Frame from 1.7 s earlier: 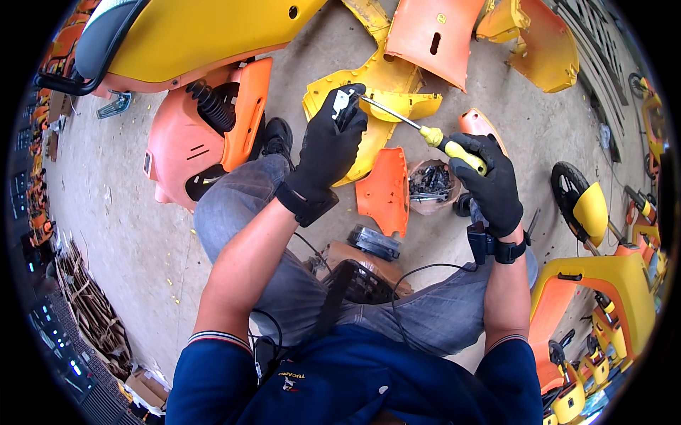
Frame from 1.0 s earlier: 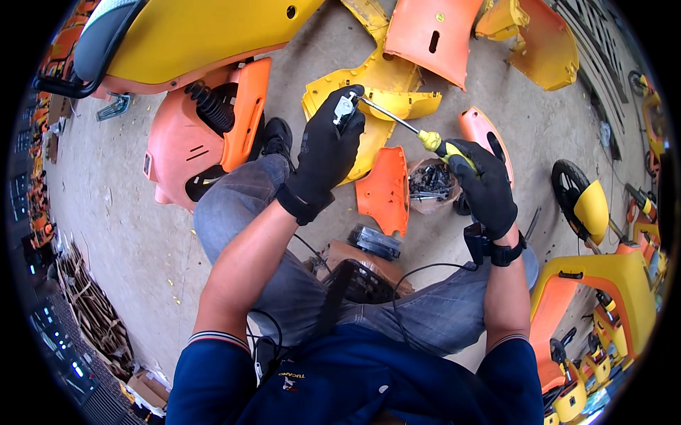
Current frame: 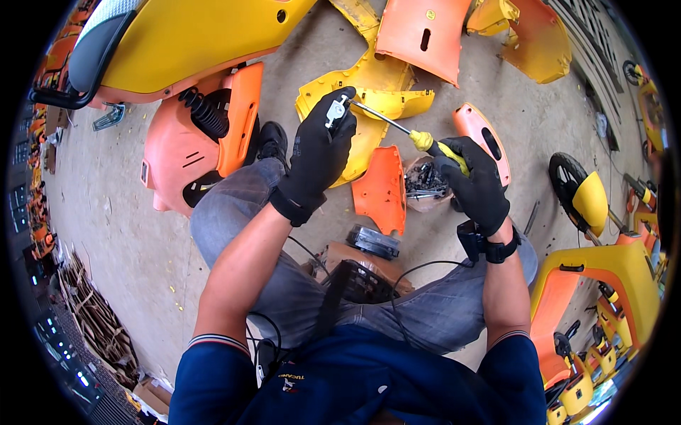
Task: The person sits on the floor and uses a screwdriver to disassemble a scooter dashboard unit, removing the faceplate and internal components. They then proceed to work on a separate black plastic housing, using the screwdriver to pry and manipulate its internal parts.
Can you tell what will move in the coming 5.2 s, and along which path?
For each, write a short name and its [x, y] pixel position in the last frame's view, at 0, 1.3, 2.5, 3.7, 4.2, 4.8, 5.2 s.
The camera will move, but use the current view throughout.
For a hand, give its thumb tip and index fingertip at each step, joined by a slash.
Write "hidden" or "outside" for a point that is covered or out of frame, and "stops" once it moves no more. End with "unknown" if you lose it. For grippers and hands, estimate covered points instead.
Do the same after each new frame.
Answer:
right hand: [438, 166]/[442, 151] [426, 172]/[430, 162] [428, 172]/[430, 159] [429, 167]/[434, 152] [427, 171]/[433, 155] [433, 167]/[434, 149] [424, 178]/[431, 155]

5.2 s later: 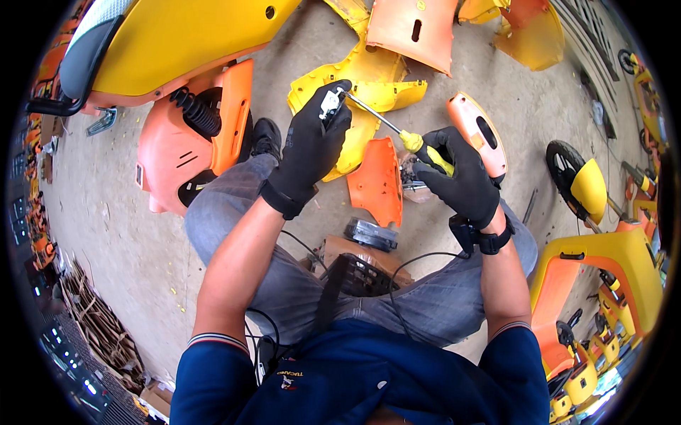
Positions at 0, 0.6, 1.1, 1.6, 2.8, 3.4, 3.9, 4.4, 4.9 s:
yellow-handled screwdriver: [408, 139] [407, 143] [405, 125] [401, 132] [407, 127] [407, 130] [409, 138] [428, 114] [417, 124]
black oval dashboard unit with metal bracket: [331, 107] [330, 110] [324, 105] [322, 103] [323, 106] [326, 104] [329, 111] [339, 125] [370, 160]
left hand: [345, 116]/[346, 86] [344, 118]/[348, 85] [340, 113]/[339, 75] [338, 111]/[335, 70] [336, 117]/[339, 76] [344, 112]/[338, 71] [340, 122]/[345, 81] [359, 130]/[349, 86] [376, 177]/[392, 128]
right hand: [418, 168]/[424, 144] [421, 161]/[422, 167] [421, 151]/[428, 129] [416, 163]/[420, 142] [427, 149]/[429, 133] [427, 157]/[425, 138] [429, 160]/[425, 150] [430, 141]/[419, 133] [394, 153]/[388, 129]

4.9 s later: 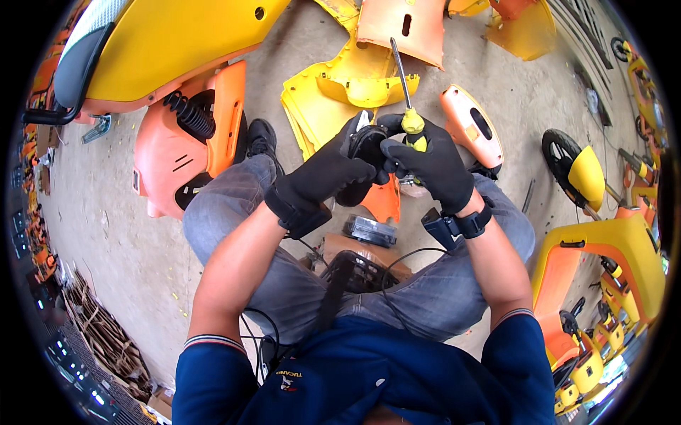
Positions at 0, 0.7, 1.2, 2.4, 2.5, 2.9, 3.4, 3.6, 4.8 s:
yellow-handled screwdriver: [411, 117] [432, 102] [414, 113] hidden hidden hidden hidden hidden [407, 130]
black oval dashboard unit with metal bracket: [365, 154] [384, 141] [342, 94] [349, 107] [351, 106] [352, 109] [354, 109] [349, 106] [380, 141]
left hand: [371, 171]/[385, 122] [386, 166]/[394, 156] [351, 122]/[363, 115] [361, 139]/[365, 130] [363, 137]/[366, 129] [364, 138]/[365, 130] [366, 139]/[367, 130] [362, 136]/[367, 130] [368, 165]/[380, 120]
right hand: [388, 146]/[382, 123] [406, 130]/[398, 112] [407, 115]/[400, 112] [378, 199]/[382, 196] [379, 200]/[383, 197] [377, 197]/[381, 198] [374, 197]/[378, 199] [372, 178]/[374, 183] [397, 139]/[403, 132]

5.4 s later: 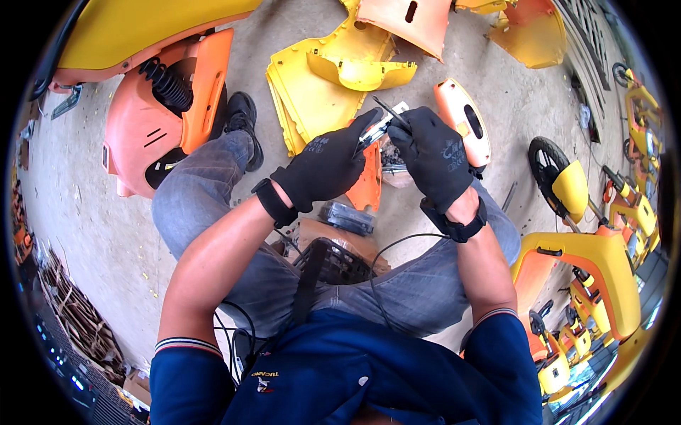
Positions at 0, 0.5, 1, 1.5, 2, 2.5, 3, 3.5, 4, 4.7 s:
yellow-handled screwdriver: [403, 123] [418, 131] [426, 133] [428, 135] [422, 131] [436, 127] [428, 99] [428, 81] [417, 103] [417, 103]
black oval dashboard unit with metal bracket: [376, 131] [377, 132] [377, 134] [383, 139] [378, 138] [371, 118] [352, 95] [325, 76] stops
left hand: [358, 156]/[375, 110] [356, 160]/[384, 118] [369, 158]/[385, 120] [373, 173]/[387, 131] [383, 170]/[387, 132] [379, 148]/[382, 113] [362, 123]/[361, 80] [337, 104]/[336, 61] stops
right hand: [396, 133]/[401, 125] [394, 134]/[403, 126] [396, 130]/[405, 117] [400, 133]/[397, 121] [396, 123]/[393, 121] [436, 104]/[430, 93] [427, 110]/[419, 106] [440, 127]/[446, 93] [442, 143]/[446, 114] [443, 143]/[450, 112]

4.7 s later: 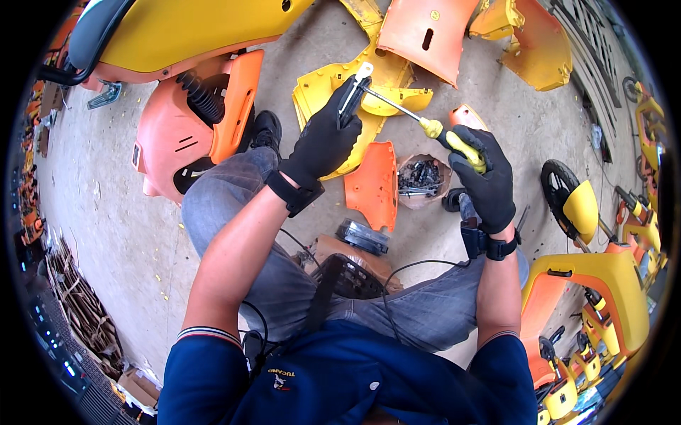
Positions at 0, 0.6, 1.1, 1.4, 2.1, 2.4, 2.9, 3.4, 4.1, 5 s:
yellow-handled screwdriver: [429, 126] [426, 129] [424, 135] [423, 139] stops
right hand: [452, 162]/[458, 134] [451, 162]/[454, 146] [446, 163]/[450, 150] [442, 171]/[445, 159] [440, 167]/[446, 155] [440, 166]/[444, 154] [442, 166]/[445, 155] [440, 170]/[445, 157] [438, 172]/[442, 162] [433, 170]/[442, 149]

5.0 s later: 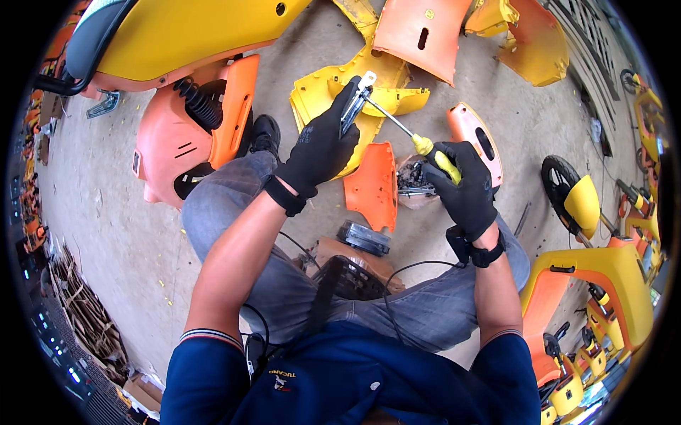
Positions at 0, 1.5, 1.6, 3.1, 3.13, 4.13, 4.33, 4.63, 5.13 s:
yellow-handled screwdriver: [420, 143] [421, 145] [418, 157] [415, 143] [415, 143] [430, 142] [421, 139] [397, 172] [377, 201]
black oval dashboard unit with metal bracket: [353, 108] [354, 115] [356, 116] [350, 106] [349, 106] [350, 101] [339, 100] [333, 97] [337, 104]
left hand: [350, 132]/[352, 87] [347, 138]/[353, 94] [348, 139]/[356, 95] [349, 131]/[349, 90] [349, 131]/[349, 90] [357, 132]/[358, 103] [348, 127]/[355, 101] [342, 124]/[350, 100] [345, 134]/[350, 109]
right hand: [429, 170]/[438, 149] [432, 167]/[435, 156] [434, 172]/[424, 177] [431, 174]/[429, 159] [431, 173]/[430, 157] [436, 160]/[425, 151] [417, 151]/[411, 146] [392, 173]/[391, 170] [374, 205]/[378, 204]

